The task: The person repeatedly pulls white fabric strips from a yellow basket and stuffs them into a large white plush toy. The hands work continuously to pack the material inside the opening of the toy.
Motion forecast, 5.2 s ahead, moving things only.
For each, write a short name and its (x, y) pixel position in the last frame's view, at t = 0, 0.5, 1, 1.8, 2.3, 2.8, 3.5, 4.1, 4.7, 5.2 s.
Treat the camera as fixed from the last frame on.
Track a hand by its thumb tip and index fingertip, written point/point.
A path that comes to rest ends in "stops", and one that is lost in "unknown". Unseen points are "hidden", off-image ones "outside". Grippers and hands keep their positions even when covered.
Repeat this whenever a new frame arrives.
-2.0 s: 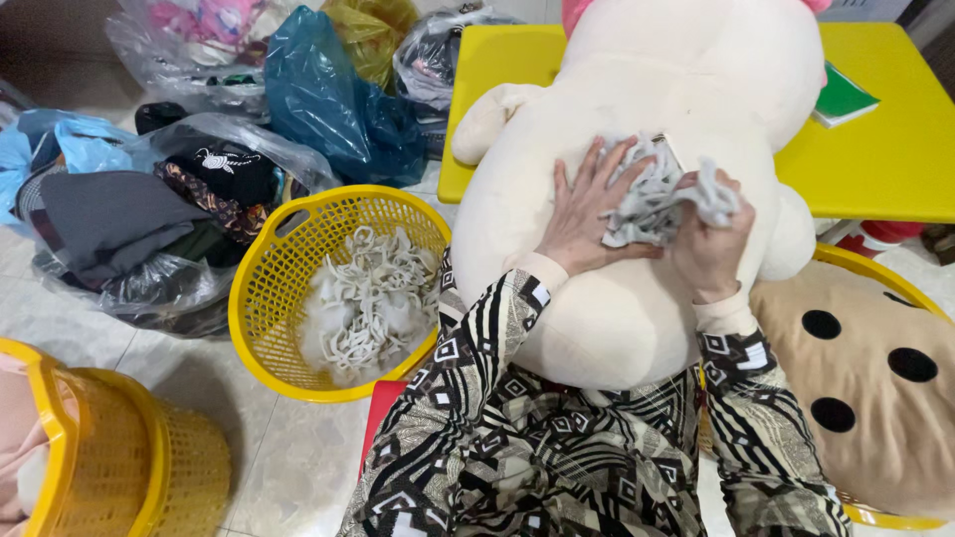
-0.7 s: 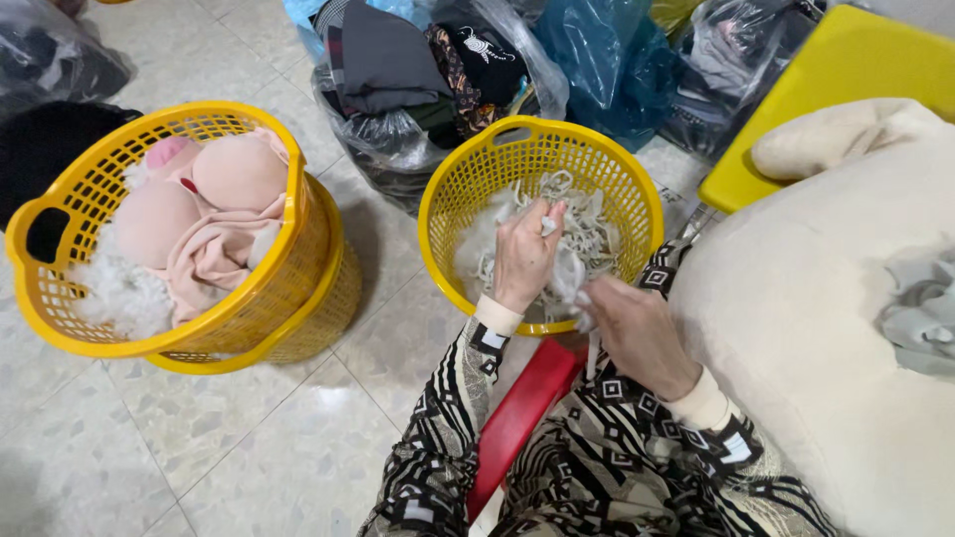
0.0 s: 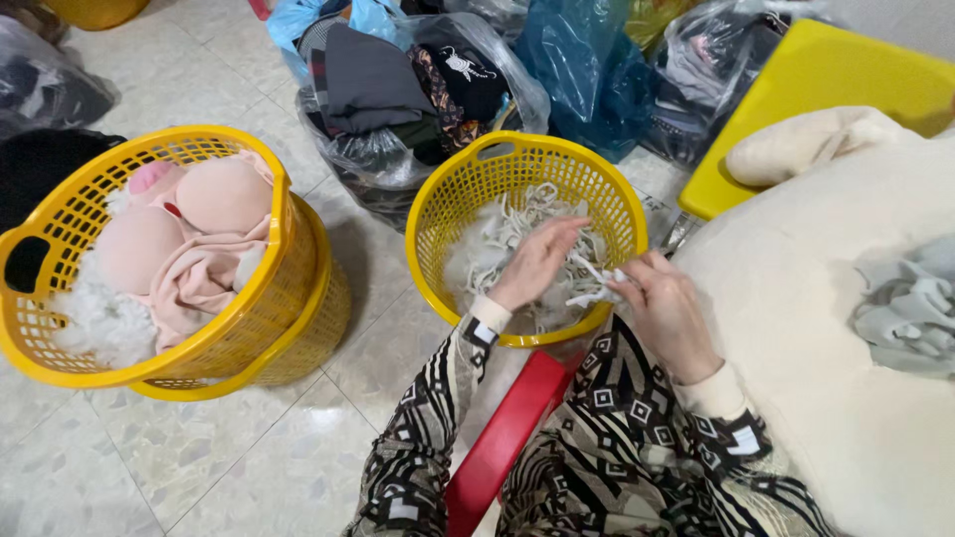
large white plush toy: (843, 298) (843, 298) (843, 298) outside outside outside outside outside (912, 348) (912, 348)
bunch of white fabric strips: hidden hidden hidden hidden hidden outside outside outside outside (641, 246)
left hand: (574, 235)/(583, 215) (609, 308)/(600, 308) (512, 255)/(496, 217) (812, 372)/(856, 254) (882, 416)/(866, 273) outside outside (953, 353)/outside (897, 314)/(891, 259) (601, 249)/(585, 224)
right hand: (614, 277)/(618, 272) (624, 253)/(632, 261) (574, 277)/(598, 203) outside outside outside outside outside outside (656, 262)/(688, 202)

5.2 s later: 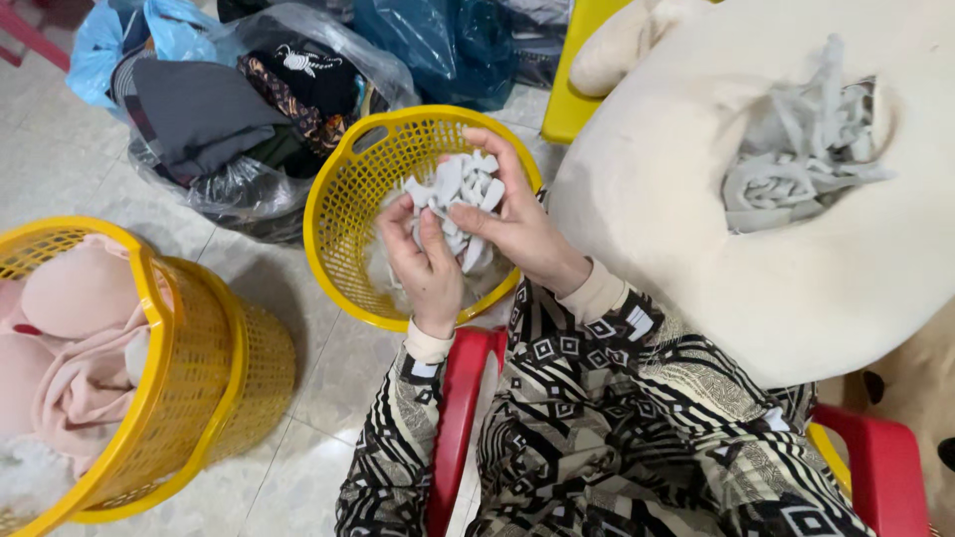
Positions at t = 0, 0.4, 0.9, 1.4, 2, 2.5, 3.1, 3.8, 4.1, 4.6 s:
bunch of white fabric strips: (455, 197) (454, 191) (515, 151) (490, 194) (470, 229) (449, 192) (458, 196) (423, 183) (448, 179) (428, 170)
left hand: (427, 212)/(410, 194) (450, 208)/(459, 231) (423, 252)/(413, 278) (419, 231)/(394, 218) (473, 240)/(467, 250) (400, 278)/(403, 282) (412, 220)/(386, 190) (370, 191)/(361, 182) (397, 241)/(414, 228) (382, 214)/(368, 198)
right hand: (458, 209)/(468, 143) (439, 186)/(454, 171) (511, 155)/(516, 136) (487, 158)/(485, 150) (466, 211)/(477, 207) (448, 187)/(443, 181) (477, 158)/(447, 184) (451, 187)/(449, 177) (476, 161)/(474, 157) (473, 183)/(488, 122)

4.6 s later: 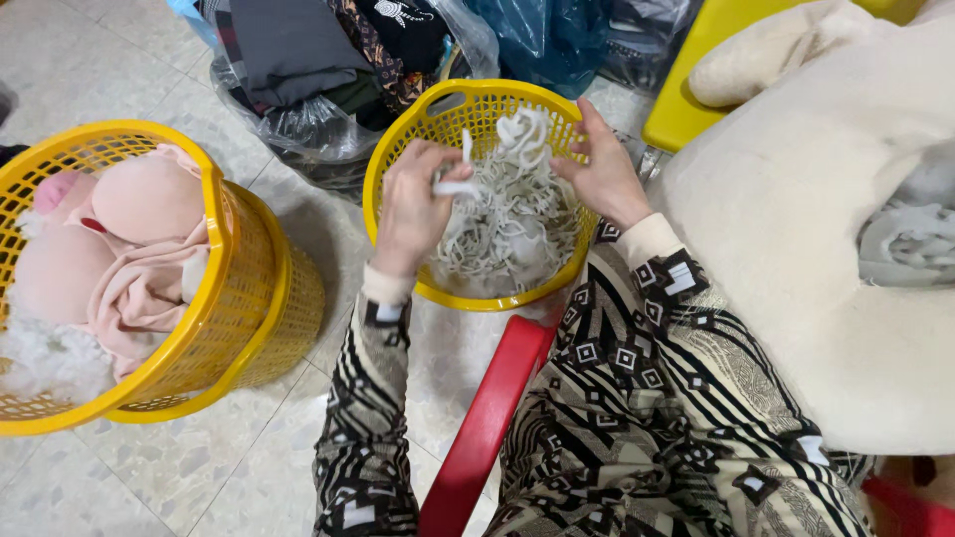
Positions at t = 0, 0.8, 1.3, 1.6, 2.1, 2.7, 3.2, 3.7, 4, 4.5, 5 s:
large white plush toy: (828, 224) (828, 224) (928, 212) (947, 208) (948, 195) (935, 186) (908, 194) (882, 185) (880, 169) (834, 199) (834, 199)
bunch of white fabric strips: hidden hidden hidden (936, 147) outside outside (847, 138) (783, 183) (696, 243) (537, 173) (509, 229)
left hand: (462, 179)/(450, 160) (702, 225)/(698, 145) (853, 291)/(837, 165) (851, 300)/(821, 183) (859, 321)/(838, 190) outside (854, 131)/(873, 184) (765, 157)/(777, 193) (683, 221)/(701, 245) (547, 179)/(541, 212) (507, 238)/(522, 230)
right hand: (555, 164)/(584, 101) (856, 353)/(870, 307) (950, 223)/outside (950, 151)/outside outside outside (848, 254)/(939, 159) (838, 217)/(855, 181) (883, 172)/(931, 142) (844, 222)/outside (542, 126)/(542, 123)

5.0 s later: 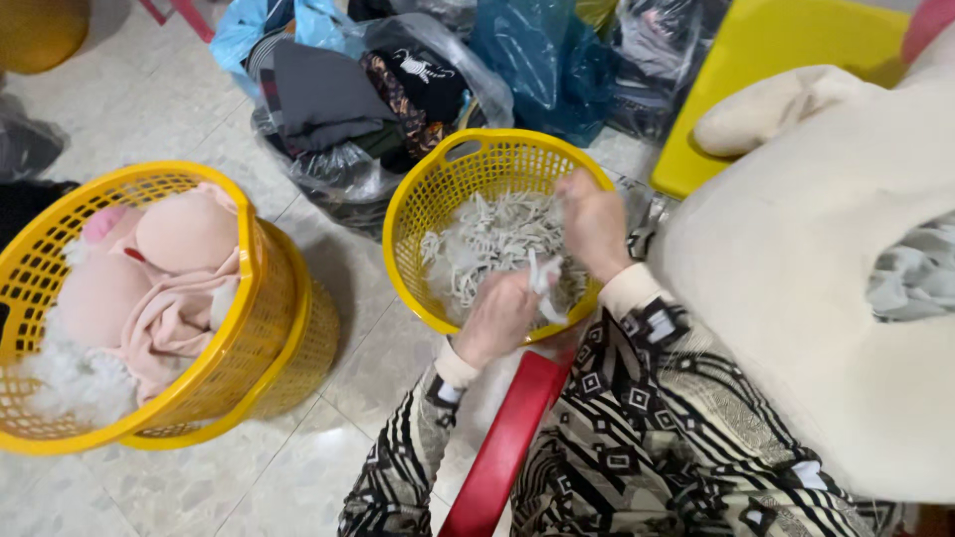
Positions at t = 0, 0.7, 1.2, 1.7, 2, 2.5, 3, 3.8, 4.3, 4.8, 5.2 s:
bunch of white fabric strips: (540, 283) (493, 239) (529, 234) (545, 215) (586, 225) (596, 208) (583, 191) (563, 280) hidden hidden hidden
left hand: (538, 292)/(552, 285) (454, 215)/(477, 206) (519, 218)/(519, 190) (541, 194)/(552, 198) (458, 199)/(449, 188) (505, 182)/(500, 164) (584, 220)/(587, 204) (537, 295)/(545, 289) (495, 245)/(489, 197) (503, 289)/(494, 254) (625, 264)/(629, 209)
right hand: (573, 191)/(572, 188) (555, 178)/(550, 158) (541, 254)/(537, 227) (565, 239)/(563, 236) (589, 224)/(596, 223) (599, 188)/(590, 176) (607, 182)/(599, 162) (600, 200)/(598, 196) (575, 202)/(592, 151) (640, 355)/(639, 299) (950, 344)/outside

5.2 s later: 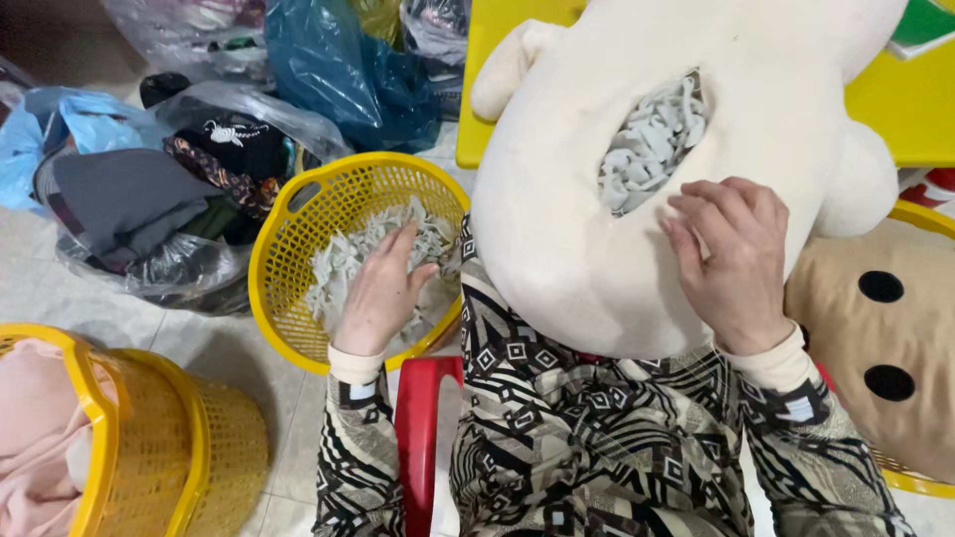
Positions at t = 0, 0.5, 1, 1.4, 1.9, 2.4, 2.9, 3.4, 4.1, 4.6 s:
large white plush toy: (679, 157) (677, 138) (680, 133) (674, 156) (676, 153) (663, 153) (659, 172) (683, 165) (596, 187) (596, 187)
bunch of white fabric strips: hidden (660, 135) (720, 101) (661, 175) (620, 148) (579, 195) (515, 241) (404, 243) (310, 293) (250, 359)
left hand: (434, 266)/(414, 217) (662, 245)/(592, 140) (671, 256)/(585, 150) (672, 249)/(594, 142) (602, 107)/(614, 132) (547, 188)/(574, 215) (421, 207)/(466, 231) (225, 241)/(311, 268) (205, 297)/(260, 303) (191, 353)/(230, 351)
right hand: (670, 221)/(675, 202) (648, 164)/(651, 163) (807, 40)/(815, 43) (658, 203)/(666, 198) (636, 218)/(728, 67) (603, 179)/(617, 140) (640, 194)/(652, 114) (553, 195)/(569, 151) (310, 235)/(320, 252) (356, 195)/(379, 186)

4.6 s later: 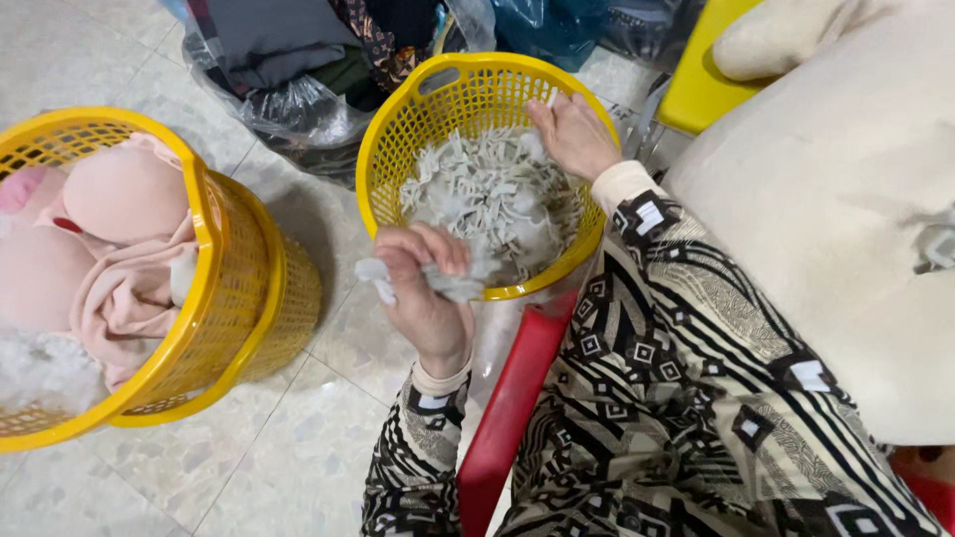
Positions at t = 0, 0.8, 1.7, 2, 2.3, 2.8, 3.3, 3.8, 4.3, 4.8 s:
large white plush toy: (836, 209) (836, 209) (836, 209) (836, 209) (836, 209) outside outside outside outside outside
bunch of white fabric strips: (436, 273) (494, 227) hidden hidden hidden hidden hidden hidden hidden hidden
bunch of white fabric strips: hidden hidden hidden hidden hidden outside outside (946, 194) outside outside
left hand: (384, 244)/(414, 254) (469, 213)/(491, 166) (528, 217)/(472, 135) (528, 200)/(471, 125) (636, 189)/(598, 95) (953, 273)/outside (945, 302)/outside (927, 123)/(924, 172) outside outside
right hand: (535, 111)/(556, 109) (500, 202)/(507, 196) (545, 146)/(565, 103) (532, 157)/(558, 74) (719, 217)/(816, 101) outside outside (877, 266)/outside (860, 273)/outside (867, 285)/outside

